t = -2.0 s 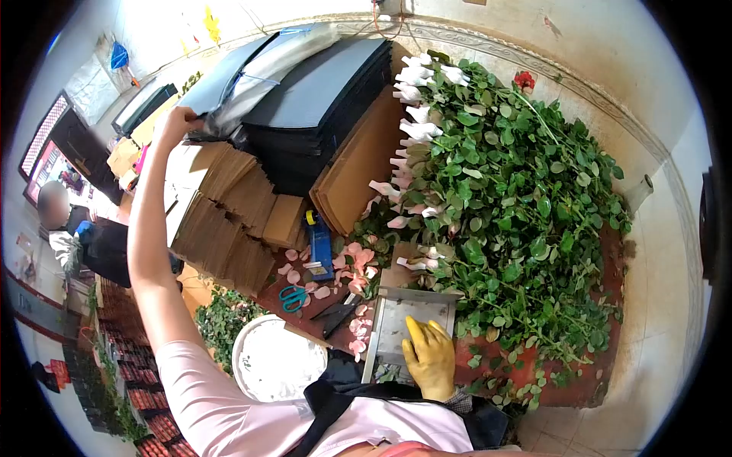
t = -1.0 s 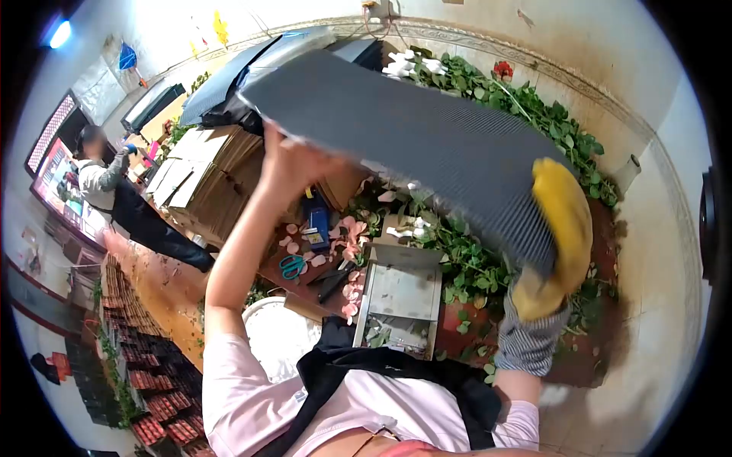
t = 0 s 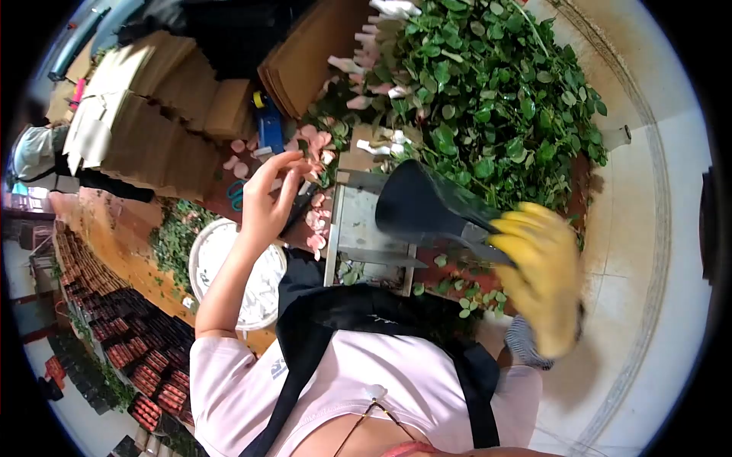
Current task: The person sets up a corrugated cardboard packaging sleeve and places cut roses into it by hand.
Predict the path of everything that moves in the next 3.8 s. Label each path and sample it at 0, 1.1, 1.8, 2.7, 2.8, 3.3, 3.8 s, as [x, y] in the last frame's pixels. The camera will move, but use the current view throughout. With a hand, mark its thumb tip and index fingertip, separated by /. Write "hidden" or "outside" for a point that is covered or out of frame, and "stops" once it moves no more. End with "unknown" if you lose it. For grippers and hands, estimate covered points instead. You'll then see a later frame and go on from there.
black corrugated cardboard sheet with clear film: [423, 208] [386, 223] [390, 223] [380, 222] [381, 224] [383, 228] [402, 222]
small brown cardboard piece: [231, 106] [231, 106] [231, 106] [226, 100] [217, 96] [347, 230] [366, 226]
left hand: [297, 173]/[300, 159] [375, 247]/[384, 206] [377, 247]/[384, 206] [233, 111]/[209, 100] [225, 113]/[202, 100] [342, 216]/[346, 225] [351, 210]/[337, 211]
right hand: [496, 262]/[502, 247] [370, 208]/[361, 172] [478, 215]/[478, 175] [385, 242]/[377, 199] [386, 242]/[377, 200] [386, 229]/[377, 200] [373, 228]/[365, 205]

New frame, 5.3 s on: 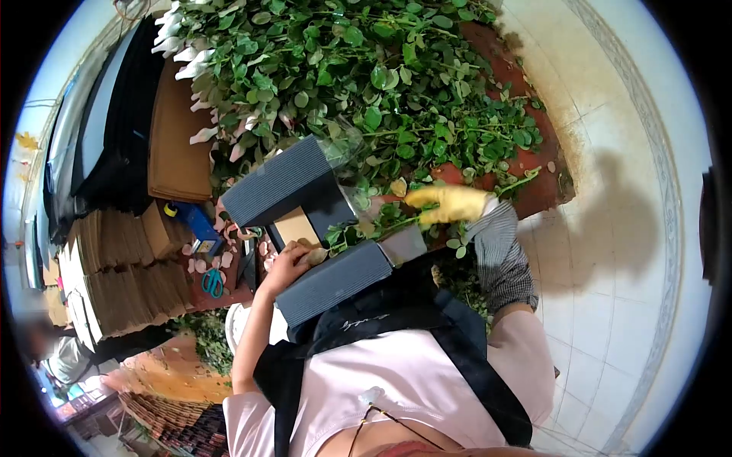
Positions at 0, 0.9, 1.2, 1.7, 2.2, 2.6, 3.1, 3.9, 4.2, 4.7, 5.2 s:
pink rose with leafy stem: hidden [385, 204] [369, 217] hidden hidden hidden hidden hidden hidden hidden hidden
pink rose with leafy stem: hidden hidden hidden [409, 89] [363, 217] [381, 218] hidden hidden hidden hidden hidden
pink rose with leafy stem: hidden hidden hidden hidden [436, 123] [446, 126] [483, 99] [365, 206] hidden hidden hidden
pink rose with leafy stem: hidden hidden hidden hidden hidden hidden hidden hidden [391, 136] [354, 198] [451, 138]
white mesh bud sleeve: hidden hidden hidden [323, 68] [283, 230] hidden hidden hidden hidden hidden hidden
white mesh bud sleeve: hidden hidden hidden hidden [364, 136] [358, 136] [388, 100] hidden hidden hidden hidden
white mesh bud sleeve: hidden hidden hidden hidden hidden hidden hidden hidden hidden [287, 281] [401, 169]
left hand: [308, 265]/[310, 250] [308, 262]/[306, 249] [298, 264]/[297, 247] [303, 260]/[299, 249] [303, 259]/[296, 250] [301, 256]/[294, 239] [300, 256]/[293, 244] [299, 251]/[283, 238] [301, 252]/[288, 232] [305, 249]/[292, 229] [308, 255]/[293, 232]
right hand: [423, 220]/[405, 200] [401, 192]/[410, 207] [399, 210]/[388, 196] [444, 107]/[438, 94] [379, 216]/[378, 217] [455, 111]/[452, 91] [524, 105]/[523, 98] [393, 189]/[384, 169] [410, 147]/[405, 136] [394, 169]/[380, 152] [485, 141]/[471, 115]

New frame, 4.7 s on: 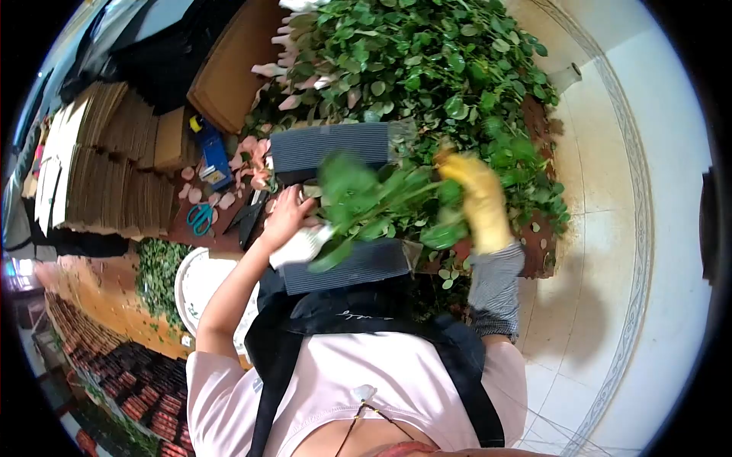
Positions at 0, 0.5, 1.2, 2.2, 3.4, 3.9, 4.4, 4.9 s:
pink rose with leafy stem: [400, 197] [488, 184] [385, 187] stops
white mesh bud sleeve: [300, 247] [440, 191] [318, 186] stops
left hand: [315, 224]/[311, 200] [317, 231]/[314, 203] [322, 232]/[315, 203] [322, 218]/[315, 196] [317, 222]/[317, 203] [332, 228]/[322, 192] [325, 224]/[324, 196] [322, 224]/[323, 199]
right hand: [457, 188]/[445, 169] [515, 199]/[514, 174] [433, 192]/[432, 168] [395, 232]/[392, 230] [440, 195]/[442, 187] [426, 197]/[427, 171] [437, 188]/[436, 174] [434, 202]/[432, 183]

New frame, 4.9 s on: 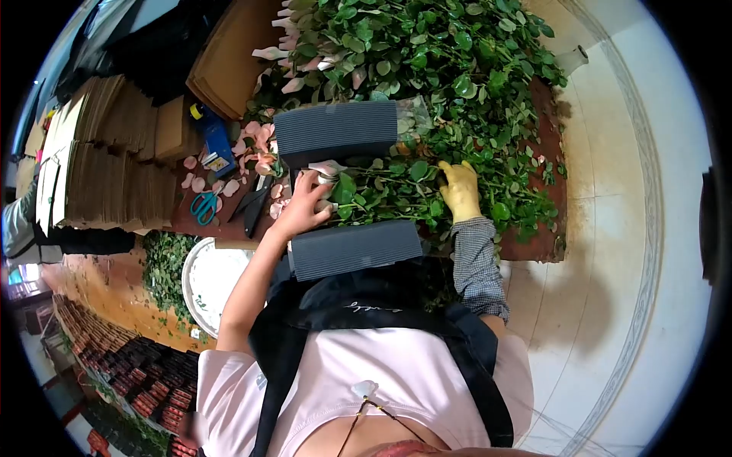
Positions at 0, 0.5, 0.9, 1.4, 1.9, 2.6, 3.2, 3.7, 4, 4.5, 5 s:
pink rose with leafy stem: hidden hidden [390, 212] [348, 218] [344, 214] [333, 208] stops
pink rose with leafy stem: hidden hidden [329, 203] [329, 203] [329, 203] [345, 203] stops
pink rose with leafy stem: [400, 170] [400, 170] [400, 170] [400, 170] [400, 170] [400, 170] [400, 170] [400, 170] [400, 170] [400, 170] [336, 164]
white mesh bud sleeve: hidden hidden [321, 207] [321, 207] [321, 207] [328, 205] [274, 207] hidden hidden hidden hidden
white mesh bud sleeve: hidden hidden [317, 191] [317, 191] [317, 191] [317, 191] [317, 191] [279, 186] [283, 205] hidden hidden
left hand: [330, 208]/[330, 181] [329, 197]/[330, 177] [299, 224]/[294, 210] [305, 226]/[304, 224] [316, 225]/[309, 224] [316, 204]/[302, 200] [281, 201]/[277, 209] [267, 191]/[267, 198] [296, 200]/[290, 209] [313, 181]/[304, 176] [315, 181]/[308, 180]
right hand: [444, 183]/[441, 163] [428, 184]/[433, 164] [432, 182]/[434, 158] [337, 207]/[347, 207] [343, 219]/[347, 217] [346, 209]/[350, 201] [343, 191]/[341, 179] [344, 191]/[348, 186] [357, 192]/[363, 184] [348, 185]/[358, 184] [345, 180]/[352, 175]

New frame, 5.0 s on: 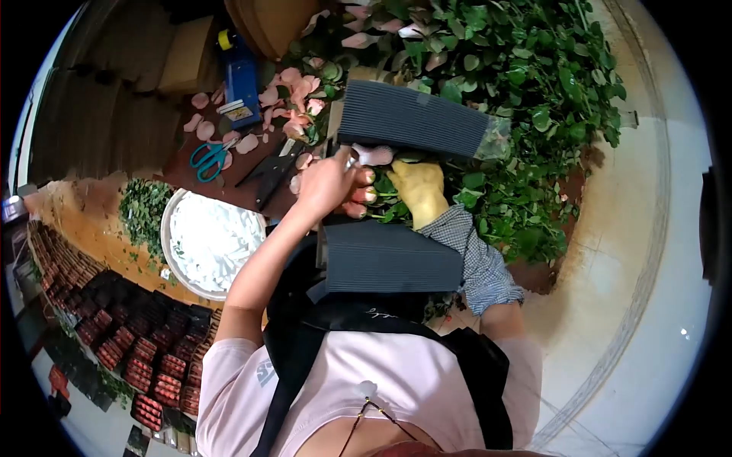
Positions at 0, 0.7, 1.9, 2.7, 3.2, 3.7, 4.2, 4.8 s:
pink rose with leafy stem: [384, 198] [384, 198] [375, 199] [362, 201] [361, 200] [373, 203] stops
pink rose with leafy stem: [376, 178] [376, 178] [376, 178] [376, 178] [376, 178] [374, 180] [366, 187] [362, 187]
pink rose with leafy stem: [391, 163] [392, 163] hidden hidden hidden hidden [381, 172] [372, 173]
pink rose with leafy stem: [396, 159] [402, 158] [414, 151] stops
white mesh bud sleeve: [373, 154] [348, 205] hidden hidden hidden hidden hidden hidden
left hand: [356, 164]/[346, 159] [353, 178]/[338, 177] [354, 216]/[350, 208] [328, 198]/[332, 189] [328, 198]/[333, 183] [351, 213]/[357, 192] [353, 213]/[355, 196] [338, 172]/[333, 161]
right hand: [387, 170]/[396, 166] [389, 173]/[398, 170] [373, 200]/[385, 196] [367, 216]/[369, 197] [365, 215]/[369, 193] [371, 192]/[379, 184] [377, 180]/[383, 174] [373, 181]/[378, 178]

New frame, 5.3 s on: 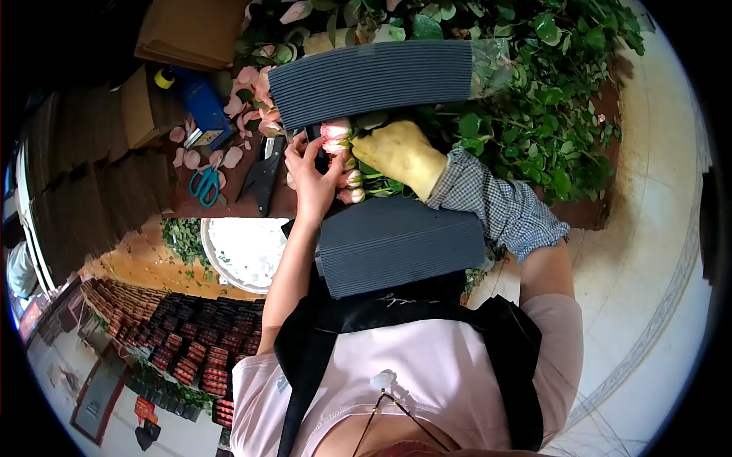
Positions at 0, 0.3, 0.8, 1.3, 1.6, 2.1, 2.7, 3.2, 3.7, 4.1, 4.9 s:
pink rose with leafy stem: [360, 127] [360, 127] [346, 131] [339, 131] [340, 130] [340, 130] [346, 130] [346, 139] [346, 139] [346, 139] hidden
left hand: [342, 156]/[324, 139] [343, 156]/[329, 140] [342, 157]/[328, 143] [282, 169]/[286, 160] [265, 184]/[272, 177] [281, 181]/[287, 175] [340, 184]/[351, 180] [352, 176]/[354, 178] [358, 174]/[361, 174] [358, 172]/[357, 173] [289, 169]/[332, 154]
right hand: [360, 153]/[367, 148] [363, 143]/[363, 131] [358, 141]/[348, 130] [360, 144]/[370, 142] [357, 144]/[360, 136] [353, 148]/[339, 123] [350, 150]/[357, 138] [368, 160]/[353, 137] unknown

